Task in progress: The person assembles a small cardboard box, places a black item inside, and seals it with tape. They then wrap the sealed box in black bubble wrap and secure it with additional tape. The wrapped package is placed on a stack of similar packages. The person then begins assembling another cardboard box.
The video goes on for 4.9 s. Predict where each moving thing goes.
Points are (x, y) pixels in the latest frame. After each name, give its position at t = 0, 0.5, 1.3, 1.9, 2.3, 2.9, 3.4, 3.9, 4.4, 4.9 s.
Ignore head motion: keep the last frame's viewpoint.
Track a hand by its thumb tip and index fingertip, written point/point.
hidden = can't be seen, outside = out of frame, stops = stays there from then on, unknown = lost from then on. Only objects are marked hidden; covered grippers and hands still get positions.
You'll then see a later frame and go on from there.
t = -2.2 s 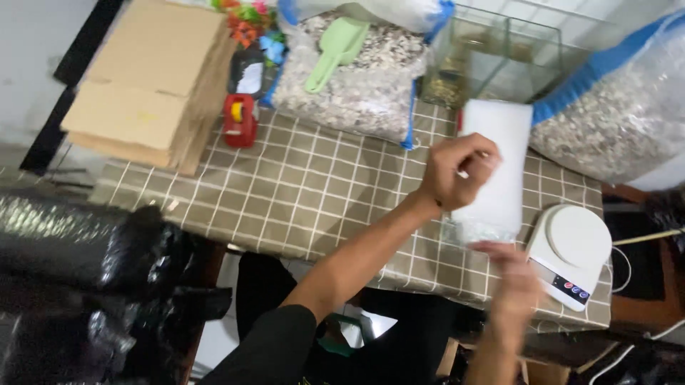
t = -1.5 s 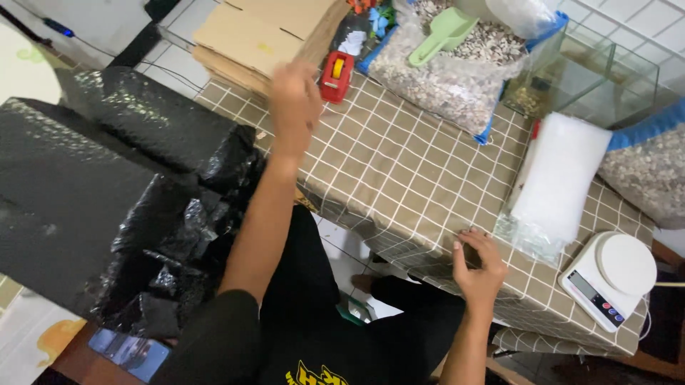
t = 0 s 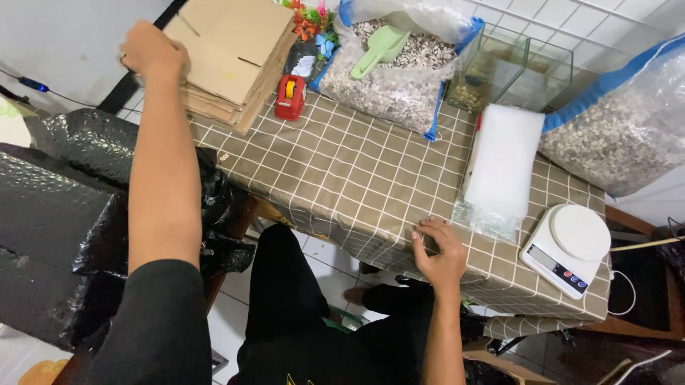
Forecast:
flattened brown cardboard box: (227, 43) (317, 31) (419, 154) (421, 155) (422, 153) (420, 154) (420, 156) (419, 152) (424, 159) (423, 156)
small scrap of yellowish tape: (211, 63) (336, 35) (405, 207) hidden hidden hidden hidden (427, 201) (391, 171) (387, 171)
left hand: (170, 44)/(151, 37) outside (391, 191)/(401, 176) (389, 196)/(400, 179) (390, 196)/(400, 179) (389, 196)/(399, 178) (389, 196)/(399, 179) (381, 189)/(395, 173) (372, 190)/(378, 182) (371, 186)/(373, 186)
right hand: (415, 234)/(419, 229) (431, 229)/(431, 226) (411, 211)/(424, 200) (396, 221)/(402, 204) (395, 220)/(404, 207) (396, 219)/(409, 215) (406, 210)/(405, 211) (426, 202)/(424, 199) (386, 191)/(392, 167) (390, 189)/(389, 169)

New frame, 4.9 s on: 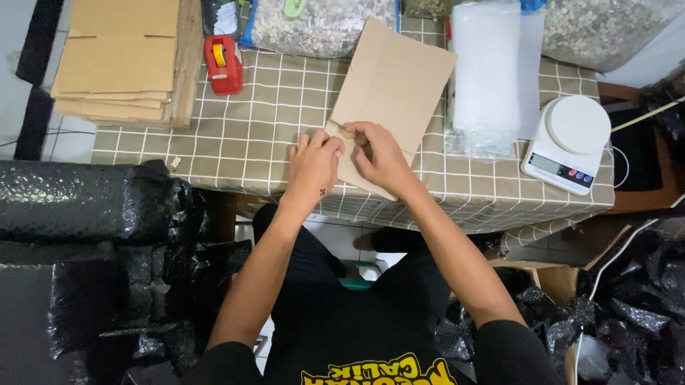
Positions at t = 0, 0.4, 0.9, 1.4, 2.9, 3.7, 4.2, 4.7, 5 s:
small scrap of yellowish tape: (348, 134) (348, 133) (347, 134) (346, 133) (372, 141) (379, 186) (388, 203) (395, 208) (390, 211)
left hand: (336, 155)/(339, 154) (334, 156)/(341, 152) (336, 157)/(341, 156) (333, 156)/(339, 145) (349, 151)/(350, 150) (375, 184)/(378, 180) (387, 203)/(394, 190) (390, 213)/(393, 208) (392, 212)/(390, 197)
right hand: (357, 152)/(349, 131) (357, 153)/(348, 130) (355, 153)/(347, 130) (355, 152)/(348, 130) (372, 145)/(372, 125) (381, 186)/(382, 178) (388, 203)/(386, 197) (395, 206)/(395, 200) (392, 222)/(388, 210)

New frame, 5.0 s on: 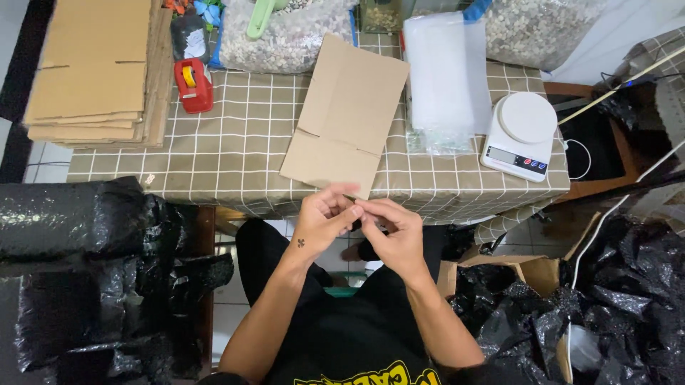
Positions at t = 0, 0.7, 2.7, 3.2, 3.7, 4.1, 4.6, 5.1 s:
flattened brown cardboard box: (346, 115) (346, 115) (122, 47) hidden hidden hidden hidden hidden
small black bubble wrap piece: hidden hidden hidden hidden (465, 294) (480, 285) (490, 270) (490, 270)
left hand: (361, 207)/(359, 193) (359, 216)/(347, 240) (38, 11)/(35, 16) unknown
right hand: (361, 216)/(356, 204) (359, 219)/(360, 207) (472, 106)/(483, 90) (485, 302)/(489, 304) (440, 310)/(466, 307) (454, 304)/(461, 303) (477, 349)/outside (522, 363)/(515, 359)

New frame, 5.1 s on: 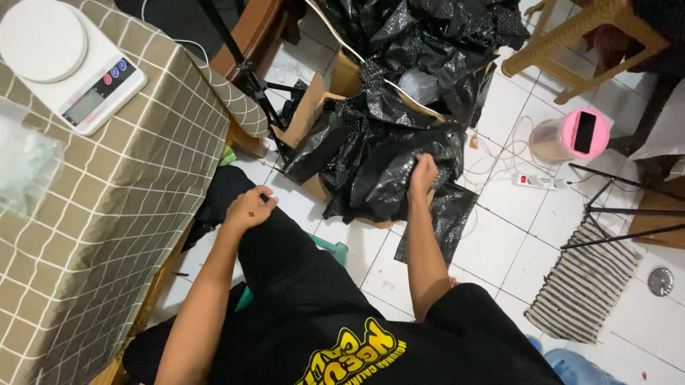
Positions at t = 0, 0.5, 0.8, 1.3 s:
small black bubble wrap piece: (315, 152) (317, 138) (323, 125) (252, 139)
large black bubble wrap sheet: (405, 169) (424, 135) (392, 125) (323, 148)
crumpled black bubble wrap piece: hidden (373, 197) (365, 182) (365, 205)
left hand: (274, 202)/(273, 197) (369, 178)/(344, 138) (311, 127)/(311, 129) (237, 96)/(222, 107)
right hand: (420, 155)/(416, 157) (370, 141)/(373, 142) (374, 150)/(380, 148) (395, 183)/(405, 173)

